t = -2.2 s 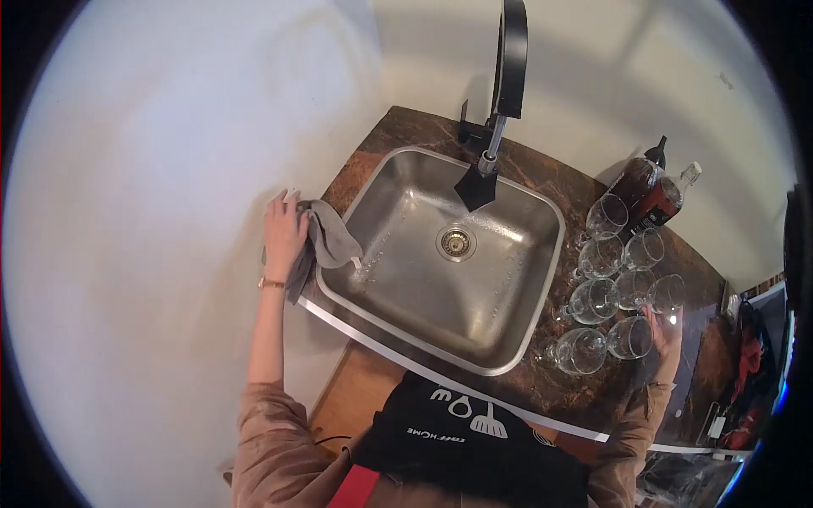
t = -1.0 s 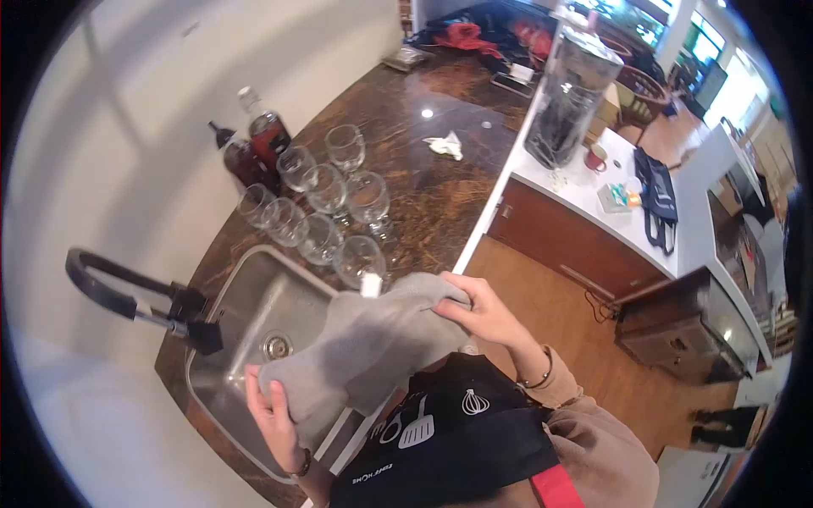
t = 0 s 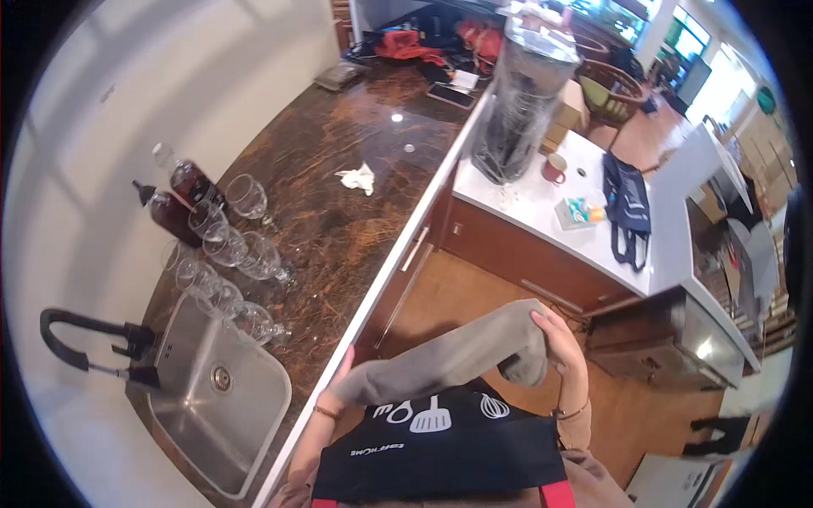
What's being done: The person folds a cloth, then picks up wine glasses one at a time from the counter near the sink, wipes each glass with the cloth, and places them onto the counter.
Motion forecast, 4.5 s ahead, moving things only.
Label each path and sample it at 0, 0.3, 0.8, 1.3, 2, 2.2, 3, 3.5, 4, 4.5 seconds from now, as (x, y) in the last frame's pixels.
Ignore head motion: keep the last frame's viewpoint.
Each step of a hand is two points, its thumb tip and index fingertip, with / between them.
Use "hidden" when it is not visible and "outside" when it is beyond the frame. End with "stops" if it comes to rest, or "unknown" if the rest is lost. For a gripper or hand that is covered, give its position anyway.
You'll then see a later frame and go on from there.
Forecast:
grey cloth: (451, 357) (427, 301) (384, 290) (387, 225) (370, 150) (341, 198) (312, 206) (320, 200) (365, 126) (388, 128)
crumpled white tissue: (357, 179) (357, 179) (357, 179) (357, 179) (357, 179) (354, 179) (381, 228) (492, 191) hidden hidden
left hand: (347, 339)/(384, 350) (319, 310)/(356, 302) (308, 314)/(304, 308) (279, 260)/(274, 260) (379, 174)/(355, 156) (338, 223)/(317, 219) (283, 215)/(255, 219) (293, 204)/(266, 211) (389, 143)/(360, 127) (279, 176)/(241, 193)
right hand: (536, 308)/(523, 304) (540, 288)/(538, 271) (509, 279)/(514, 232) (489, 172)/(497, 176) (392, 134)/(379, 131) (359, 166)/(353, 158) (396, 203)/(388, 205) (488, 180)/(496, 177) (387, 150)/(367, 109) (387, 111)/(376, 116)

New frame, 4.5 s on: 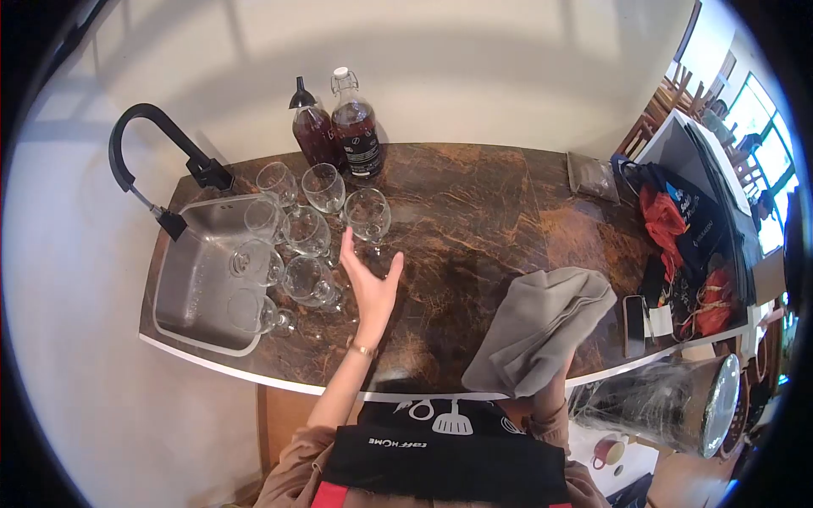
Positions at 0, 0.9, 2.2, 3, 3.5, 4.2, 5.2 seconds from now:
grey cloth: (540, 328) (510, 286) (462, 298) (473, 300) (458, 308) (490, 301) (511, 298)
clear wine glass: (367, 218) (374, 224) (440, 248) (418, 257) (423, 318) (455, 296) (419, 309)
left hand: (398, 252)/(348, 227) (404, 224)/(356, 198) (461, 266)/(431, 218) (433, 262)/(413, 230) (432, 296)/(445, 280) (421, 315)/(409, 285) (397, 270)/(405, 272)
right hand: (558, 317)/(550, 298) (532, 270)/(513, 259) (427, 303)/(443, 255) (456, 301)/(469, 271) (456, 301)/(457, 259) (480, 304)/(488, 283) (565, 288)/(538, 272)

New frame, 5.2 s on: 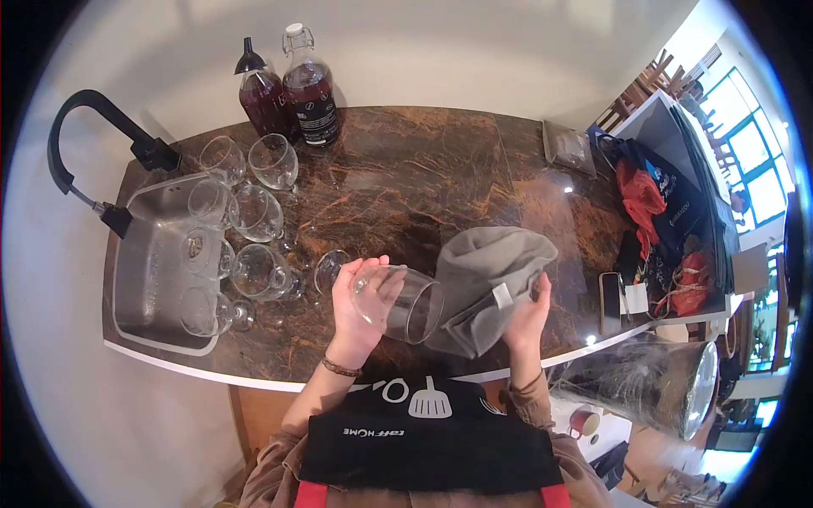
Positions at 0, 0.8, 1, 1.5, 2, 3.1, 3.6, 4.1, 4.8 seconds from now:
grey cloth: (489, 282) (467, 291) (471, 289) (498, 290) (471, 303) (464, 313) (429, 313) (421, 314) (444, 325)
clear wine glass: (387, 298) (396, 291) (400, 289) (404, 276) (408, 282) (427, 289) (419, 276) (425, 273) (408, 252)
left hand: (360, 258)/(370, 260) (367, 255)/(378, 255) (367, 252)/(379, 253) (375, 236)/(390, 237) (379, 236)/(402, 245) (420, 247)/(430, 245) (414, 266)/(419, 228) (425, 264)/(424, 214) (399, 235)/(402, 211)
right hand: (548, 272)/(518, 254) (486, 309)/(498, 309) (472, 320)/(483, 319) (513, 290)/(522, 266) (500, 305)/(480, 278) (417, 375)/(411, 295) (424, 350)/(416, 278) (428, 338)/(424, 273) (459, 372)/(449, 323)

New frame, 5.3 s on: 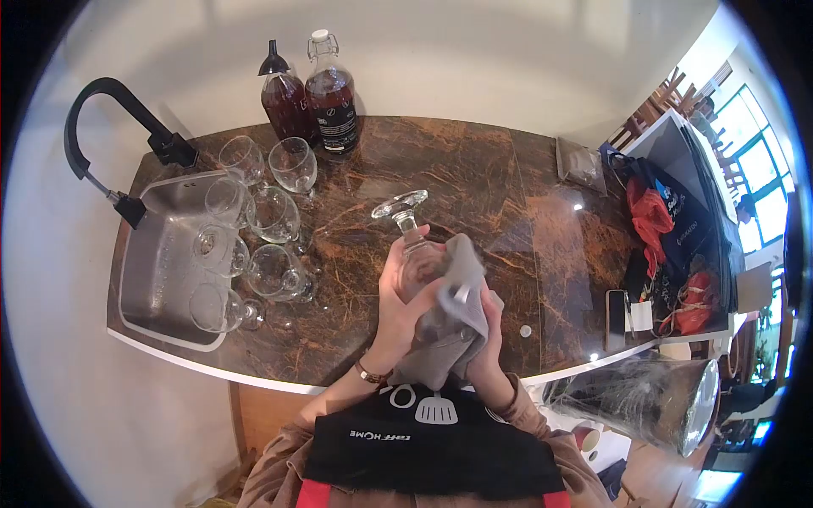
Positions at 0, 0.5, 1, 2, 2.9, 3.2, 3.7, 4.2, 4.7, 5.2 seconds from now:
grey cloth: (451, 317) (450, 339) (463, 338) (442, 249) hidden hidden (470, 287) (477, 302) (480, 330) (471, 301)
clear wine glass: (423, 264) (445, 291) (455, 326) (439, 292) (473, 302) (489, 296) (491, 284) (471, 298) (487, 344) (479, 306)
left hand: (448, 280)/(426, 226) (443, 300)/(427, 241) (397, 321)/(398, 302) (427, 314)/(423, 308) (446, 340)/(439, 363) (456, 344)/(445, 376) (471, 340)/(459, 339) (425, 323)/(408, 308) (438, 372)/(407, 390) (457, 344)/(460, 330)
right hand: (485, 291)/(461, 266) (466, 293)/(444, 282) (467, 288)/(443, 295) (443, 262)/(445, 236) unknown

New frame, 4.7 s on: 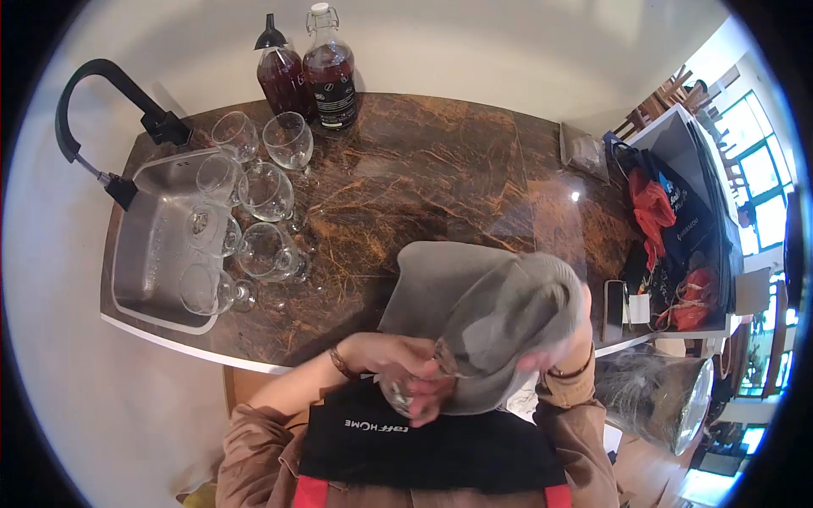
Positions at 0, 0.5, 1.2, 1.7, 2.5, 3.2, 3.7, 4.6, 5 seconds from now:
grey cloth: (483, 317) (473, 286) (493, 279) (485, 293) (441, 313) (432, 298) (432, 300) (430, 302) (443, 305)
clear wine glass: (489, 333) (480, 292) (460, 307) (432, 274) (471, 205) (499, 105) stops
clear wine glass: (268, 251) (268, 251) (268, 251) (268, 251) (268, 251) (268, 251) (268, 251) (268, 251) (291, 272)
left hand: (436, 361)/(403, 378) (456, 331)/(459, 315) (489, 330)/(487, 259) (457, 331)/(413, 206) (501, 238)/(473, 156) (521, 114)/(494, 80) (517, 110)/(490, 77) (298, 275)/(244, 269) (323, 280)/(269, 252)
right hand: (511, 361)/(517, 282) (486, 258)/(491, 265) (482, 297)/(489, 292) (510, 260)/(472, 240) (485, 266)/(477, 263) (454, 281)/(449, 283) (449, 286)/(448, 286) (458, 279)/(459, 275) (516, 277)/(471, 266)

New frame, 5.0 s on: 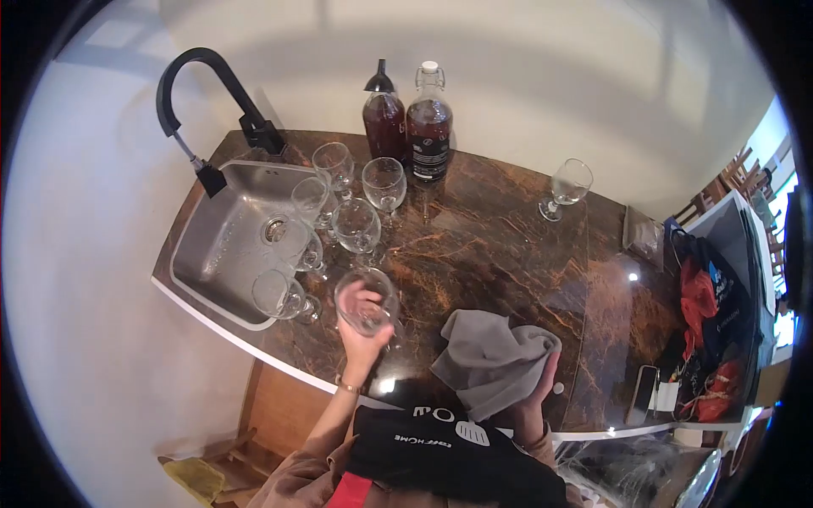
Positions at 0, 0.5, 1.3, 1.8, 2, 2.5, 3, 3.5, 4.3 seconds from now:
grey cloth: (493, 361) (464, 359) (484, 345) (522, 335) (484, 338) (457, 362) (498, 349) (497, 351) (478, 356)
clear wine glass: (367, 302) (508, 360) (512, 375) (470, 344) (465, 336) (452, 318) (484, 309) (478, 309) (467, 324)
left hand: (395, 316)/(350, 279) (482, 410)/(509, 325) (506, 392)/(487, 334) (448, 388)/(457, 314) (439, 398)/(471, 330) (458, 318)/(504, 308) (496, 305)/(491, 284) (489, 314)/(477, 279) (455, 288)/(462, 301)
right hand: (561, 348)/(524, 332) (457, 398)/(460, 337) (458, 363)/(459, 347) (523, 399)/(522, 356) (464, 419)/(450, 383) (500, 333)/(488, 315) (458, 364)/(468, 328) (463, 359)/(476, 328) (478, 355)/(477, 331)

